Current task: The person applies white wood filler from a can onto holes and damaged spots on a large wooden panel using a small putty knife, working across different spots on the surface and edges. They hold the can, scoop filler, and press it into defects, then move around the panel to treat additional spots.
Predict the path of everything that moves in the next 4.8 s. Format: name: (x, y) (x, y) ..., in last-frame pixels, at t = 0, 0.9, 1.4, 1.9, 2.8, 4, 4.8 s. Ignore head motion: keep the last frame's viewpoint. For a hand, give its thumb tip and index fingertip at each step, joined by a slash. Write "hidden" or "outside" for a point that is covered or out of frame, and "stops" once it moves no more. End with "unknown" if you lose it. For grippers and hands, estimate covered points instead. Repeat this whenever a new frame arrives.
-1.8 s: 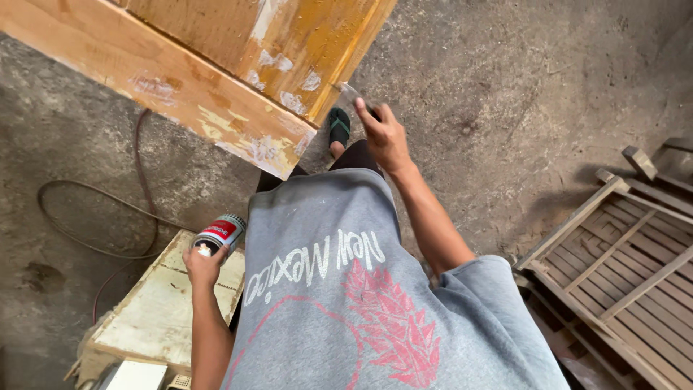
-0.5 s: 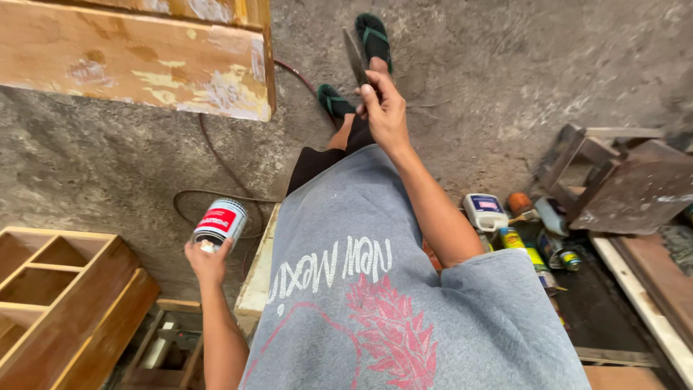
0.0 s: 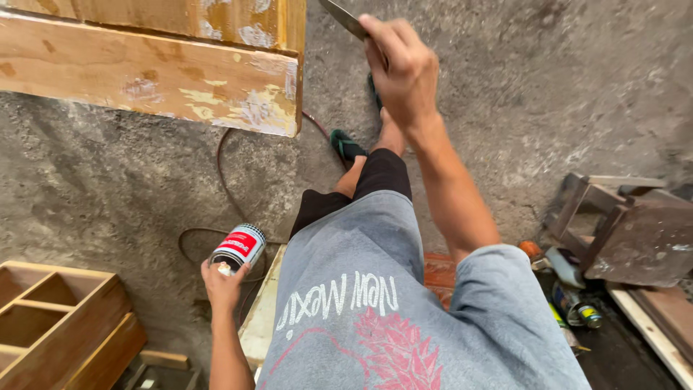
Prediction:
red-labelled can with small white bottle: (238, 247) (256, 249) (250, 251) (253, 255) stops
small dark-handled putty knife: (349, 22) (334, 106) (314, 129) (308, 125) (306, 121) (296, 115) (306, 102)
left hand: (250, 260)/(221, 255) (268, 260)/(241, 258) (260, 266)/(235, 264) (262, 271)/(236, 267) stops
right hand: (369, 43)/(366, 22) (346, 117)/(344, 104) (319, 147)/(316, 130) (310, 148)/(308, 130) (311, 143)/(308, 125) (310, 142)/(304, 124) (312, 124)/(307, 105)

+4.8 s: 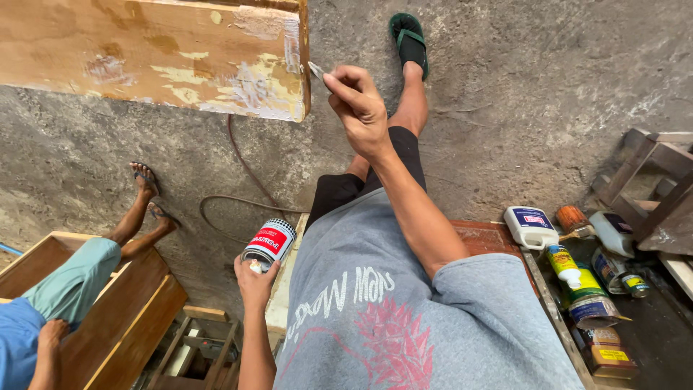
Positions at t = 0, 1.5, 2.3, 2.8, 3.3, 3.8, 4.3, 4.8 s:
small dark-handled putty knife: (319, 74) (313, 128) (317, 106) (336, 115) (313, 112) (327, 108) (313, 119) (311, 106)
right hand: (328, 100)/(320, 78) (310, 157)/(310, 133) (323, 141)/(322, 115) (334, 128)/(341, 103) (313, 144)/(313, 119) (327, 135)/(332, 108) (320, 142)/(317, 120) (317, 141)/(314, 118)

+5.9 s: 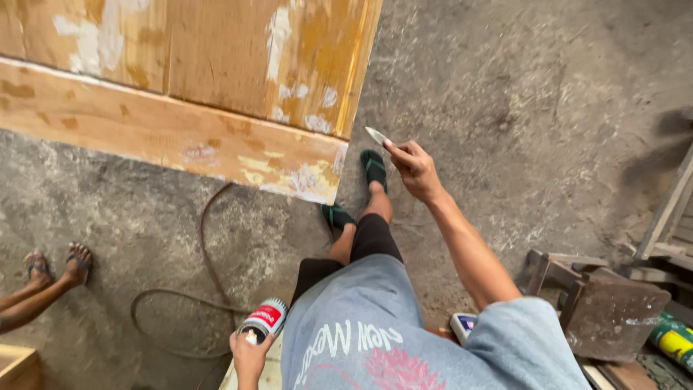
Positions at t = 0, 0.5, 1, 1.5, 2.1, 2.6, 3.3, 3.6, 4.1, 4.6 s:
red-labelled can with small white bottle: (264, 320) (256, 302) (258, 315) (269, 312) (271, 305) (230, 290) (168, 266) (161, 259) (110, 213) (41, 139)
small dark-handled putty knife: (382, 140) (377, 138) (352, 90) (375, 106) (367, 135) (358, 126) (331, 138) (270, 79) (300, 138) (348, 280)
left hand: (277, 324)/(248, 321) (270, 309)/(241, 306) (272, 314)/(241, 319) (283, 307)/(248, 316) (284, 300)/(254, 312) (244, 283)/(218, 291) (181, 265)/(147, 265) (173, 255)/(145, 262) (128, 195)/(101, 193) (87, 144)/(53, 127)
right hand: (385, 146)/(373, 126) (387, 144)/(370, 122) (342, 79)/(355, 101) (391, 112)/(390, 100) (381, 133)/(377, 122) (368, 142)/(366, 130) (332, 160)/(339, 137) (272, 108)/(277, 83) (294, 164)/(304, 150) (340, 283)/(356, 277)

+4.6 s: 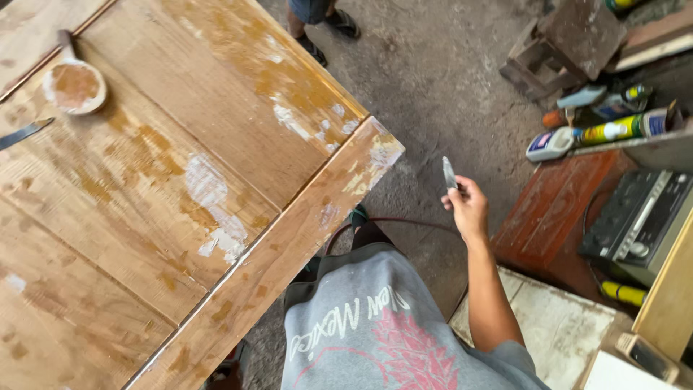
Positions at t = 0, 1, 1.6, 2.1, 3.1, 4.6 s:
red-labelled can with small white bottle: (225, 370) (268, 359) (261, 356) (264, 359) (293, 382) outside
small dark-handled putty knife: (450, 177) (392, 179) (378, 194) (378, 192) (356, 164) (266, 200)
left hand: (247, 339)/(220, 359) (282, 348)/(261, 383) (270, 350)/(251, 375) (277, 353)/(249, 382) (300, 365)/outside outside
right hand: (450, 182)/(451, 171) (398, 185)/(392, 179) (387, 201)/(380, 193) (386, 197)/(379, 190) (365, 167)/(372, 130) (265, 219)/(271, 221)

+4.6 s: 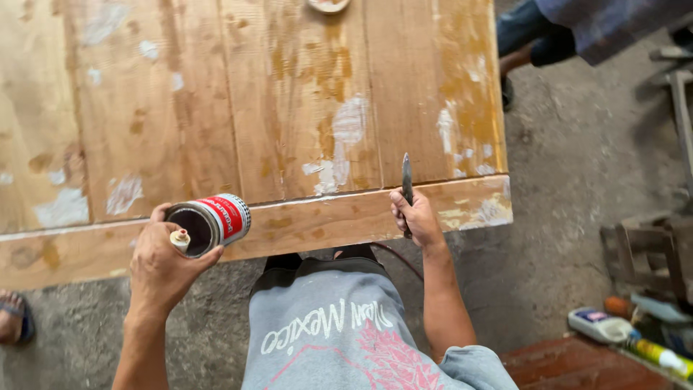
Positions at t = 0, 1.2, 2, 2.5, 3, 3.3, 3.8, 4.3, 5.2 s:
red-labelled can with small white bottle: (209, 222) (257, 173) (254, 176) (257, 174) (255, 174) (253, 174) (240, 168) (216, 170) (213, 169)
small dark-handled putty knife: (407, 182) (292, 192) (310, 218) (357, 244) (363, 247) (413, 258) (527, 247) outside (493, 290)
left hand: (217, 249)/(176, 226) (264, 206)/(243, 172) (260, 213)/(241, 171) (270, 206)/(249, 166) (266, 208)/(240, 171) (265, 203)/(241, 170) (249, 195)/(225, 163) (224, 186)/(199, 160) (216, 190)/(200, 163)
right hand: (395, 195)/(395, 200) (312, 219)/(302, 199) (315, 237)/(320, 222) (338, 252)/(365, 241) (349, 255)/(372, 246) (408, 266)/(417, 256) (529, 254)/(530, 247) outside (406, 314)/(405, 323)

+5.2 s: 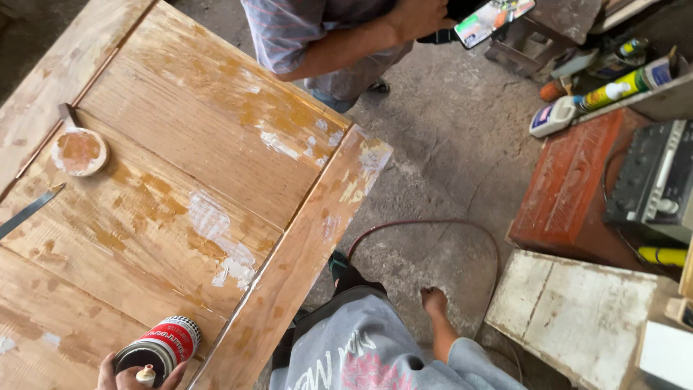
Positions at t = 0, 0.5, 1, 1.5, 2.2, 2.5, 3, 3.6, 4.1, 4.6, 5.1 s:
red-labelled can with small white bottle: (158, 350) (171, 335) (177, 330) (179, 335) (173, 373) (170, 364) (222, 278) (281, 210) (280, 202) (249, 226) (235, 242)
small dark-handled putty knife: (435, 201) (408, 264) (375, 305) (305, 333) (319, 284) (372, 254) (387, 189) (321, 178) (306, 172) (356, 97) (370, 81)
left hand: (179, 359)/(141, 359) (196, 345)/(150, 348) (205, 344)/(161, 346) (205, 346)/(163, 350) (192, 372)/(148, 383) (195, 381)/(151, 389) (249, 298)/(207, 295) (312, 226)/(277, 221) (307, 214)/(276, 215) (280, 219)/(255, 240) (260, 227)/(223, 268)
right hand: (415, 273)/(422, 279) (396, 251)/(403, 252) (358, 301)/(366, 300) (293, 340)/(301, 328) (316, 299)/(325, 283) (366, 273)/(364, 263) (386, 200)/(385, 198) (347, 177)/(332, 168) (335, 164)/(310, 165) (380, 94)/(362, 91) (387, 81)/(373, 76)

